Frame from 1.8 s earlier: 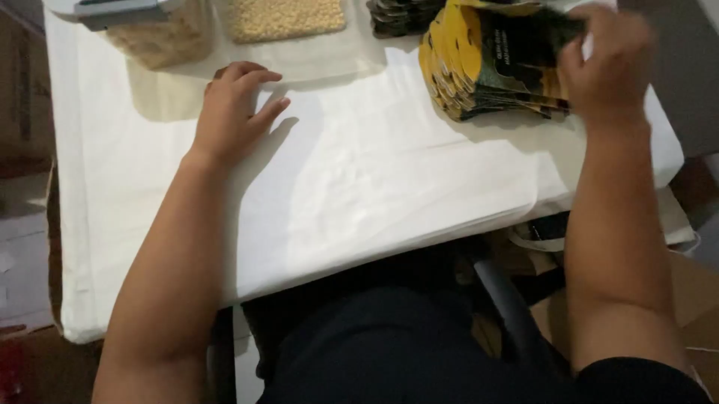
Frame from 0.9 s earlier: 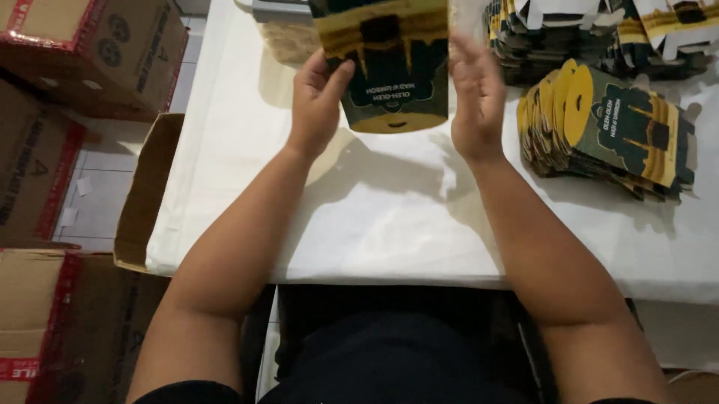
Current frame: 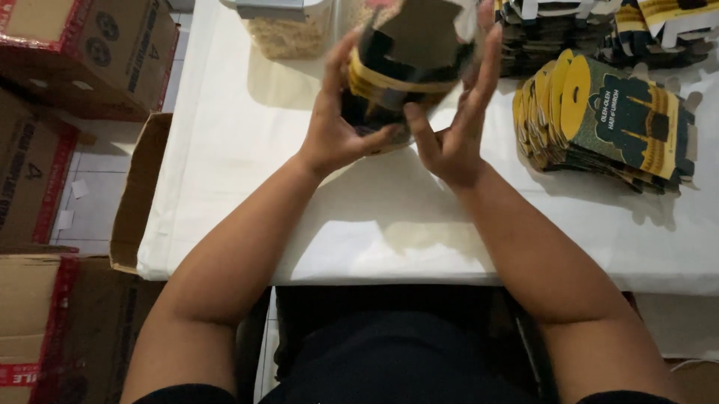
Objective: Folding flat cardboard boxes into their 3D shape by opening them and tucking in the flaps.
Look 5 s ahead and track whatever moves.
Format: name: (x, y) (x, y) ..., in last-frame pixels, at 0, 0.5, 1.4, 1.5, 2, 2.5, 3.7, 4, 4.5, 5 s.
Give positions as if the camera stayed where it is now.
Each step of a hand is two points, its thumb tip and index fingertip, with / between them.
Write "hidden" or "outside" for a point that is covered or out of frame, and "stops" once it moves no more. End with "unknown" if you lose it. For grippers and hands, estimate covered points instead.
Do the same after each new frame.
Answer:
green and yellow cardboard gift box: (404, 73) (406, 91) (401, 88) (405, 87) (404, 87) (395, 72) (396, 73) (396, 71) (395, 66) (402, 77)
left hand: (397, 127)/(356, 33) (382, 118)/(391, 92) (399, 121)/(405, 107) (396, 119)/(402, 100) (395, 124)/(392, 113) (367, 85)/(329, 20) (400, 117)/(398, 110) (398, 118)/(394, 112) (377, 100)/(360, 65) (375, 89)/(366, 64)
right hand: (415, 102)/(498, 33) (433, 107)/(428, 71) (423, 120)/(442, 94) (419, 115)/(436, 97) (408, 117)/(408, 104) (424, 99)/(445, 74) (414, 119)/(408, 106) (409, 120)/(412, 108) (390, 168)/(381, 103) (449, 87)/(441, 66)

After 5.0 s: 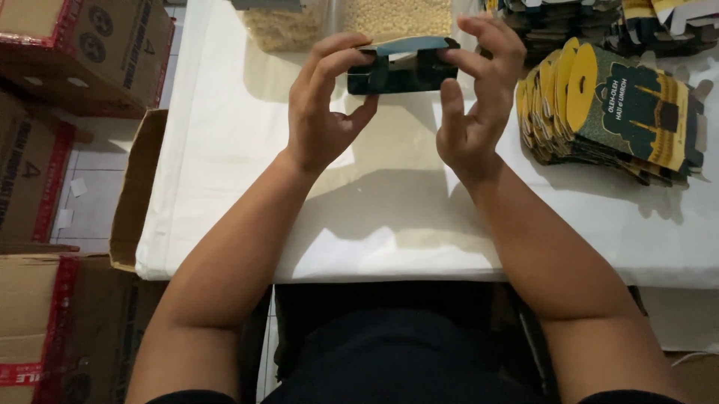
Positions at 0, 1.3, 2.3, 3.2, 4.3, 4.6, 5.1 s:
green and yellow cardboard gift box: (402, 70) (416, 79) (393, 80) (390, 59) (400, 85) (411, 94) (412, 89)
left hand: (375, 82)/(365, 57) (398, 100)/(397, 77) (388, 95)/(411, 81) (380, 78)/(373, 56) (415, 139)/(391, 77) (418, 141)/(401, 95) (416, 134)/(394, 94)
right hand: (452, 80)/(443, 58) (417, 85)/(415, 91) (412, 89)/(410, 80) (419, 81)/(432, 59) (428, 128)/(417, 84) (431, 117)/(443, 57) (412, 97)/(428, 43)

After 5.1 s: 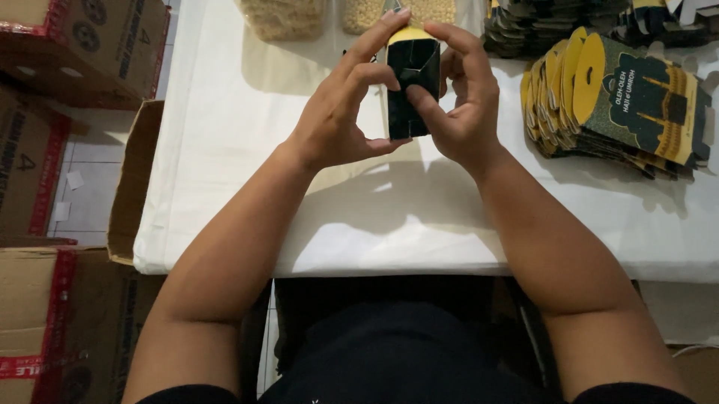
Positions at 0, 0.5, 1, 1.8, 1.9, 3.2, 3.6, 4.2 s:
green and yellow cardboard gift box: (413, 81) (412, 80) (406, 49) (401, 72) (400, 72) (407, 28) (401, 50) (372, 60)
left hand: (418, 128)/(395, 86) (421, 128)/(396, 83) (416, 115)/(384, 27) (396, 121)/(385, 68) (395, 118)/(385, 68) (337, 40)/(332, 14) (375, 67)/outside (401, 99)/outside
right hand: (414, 89)/(431, 33) (419, 86)/(431, 32) (413, 88)/(447, 24) (403, 114)/(428, 67) (400, 112)/(428, 67) (435, 61)/outside (438, 58)/(469, 12) (432, 67)/(412, 37)

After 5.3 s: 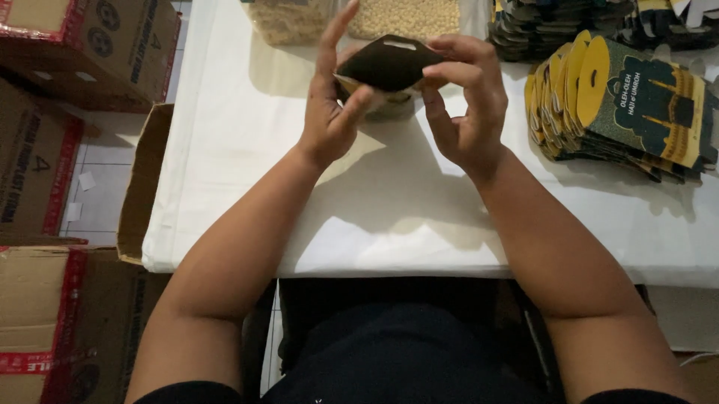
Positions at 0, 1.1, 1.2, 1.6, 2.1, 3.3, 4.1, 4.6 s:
green and yellow cardboard gift box: (386, 74) (388, 79) (388, 79) (391, 85) (392, 84) (391, 48) (62, 114) hidden
left hand: (368, 92)/(350, 8) (378, 74)/(359, 56) (378, 74)/(357, 40) (367, 74)/(353, 66) (375, 77)/(362, 76) (373, 89)/(348, 4) (7, 119)/outside (66, 143)/(37, 135)
right hand: (427, 79)/(429, 73) (422, 71)/(430, 41) (423, 72)/(431, 43) (425, 75)/(441, 66) (401, 88)/(401, 50) (413, 67)/(443, 7) (388, 118)/(384, 66) (397, 129)/(387, 97)

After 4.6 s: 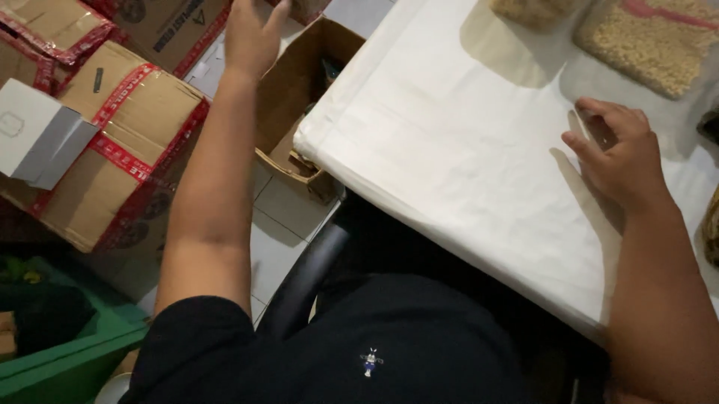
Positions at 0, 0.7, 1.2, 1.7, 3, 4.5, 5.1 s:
left hand: (287, 2)/outside (581, 85)/(596, 51) (558, 93)/(567, 68) (607, 81)/(611, 104) (605, 117)/(617, 11) (619, 137)/(664, 80) (613, 141)/(635, 101)
right hand: (571, 138)/(581, 103) outside outside outside (647, 98)/outside (665, 117)/(692, 106) (659, 133)/(677, 108)

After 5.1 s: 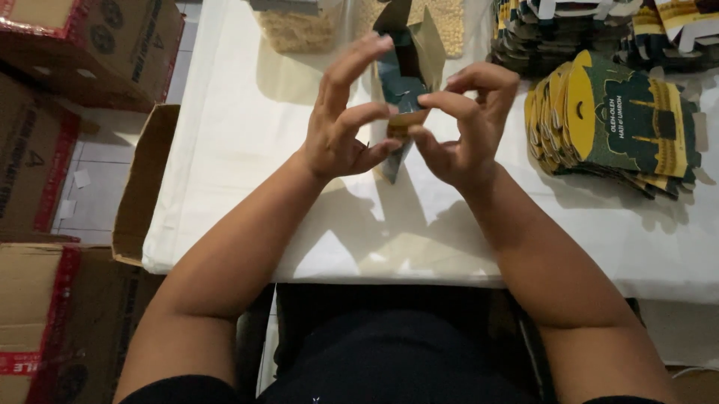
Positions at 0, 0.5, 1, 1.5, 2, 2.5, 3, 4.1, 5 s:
green and yellow cardboard gift box: (404, 88) (415, 67) (415, 71) (398, 67) (398, 67) (400, 65) (418, 85) (420, 88) (397, 92)
left hand: (395, 148)/(392, 108) (386, 105)/(371, 56) (415, 149)/(409, 90) (401, 122)/(384, 99) (398, 122)/(380, 98) (377, 86)/(356, 64) (389, 95)/(388, 82) (405, 106)/(394, 90) (393, 102)/(409, 85)
right hand: (418, 129)/(426, 99) (430, 83)/(453, 48) (421, 116)/(420, 95) (410, 120)/(405, 105) (407, 125)/(402, 106) (450, 122)/(463, 71) (402, 105)/(407, 75) (413, 98)/(419, 106) (416, 99)/(411, 78)

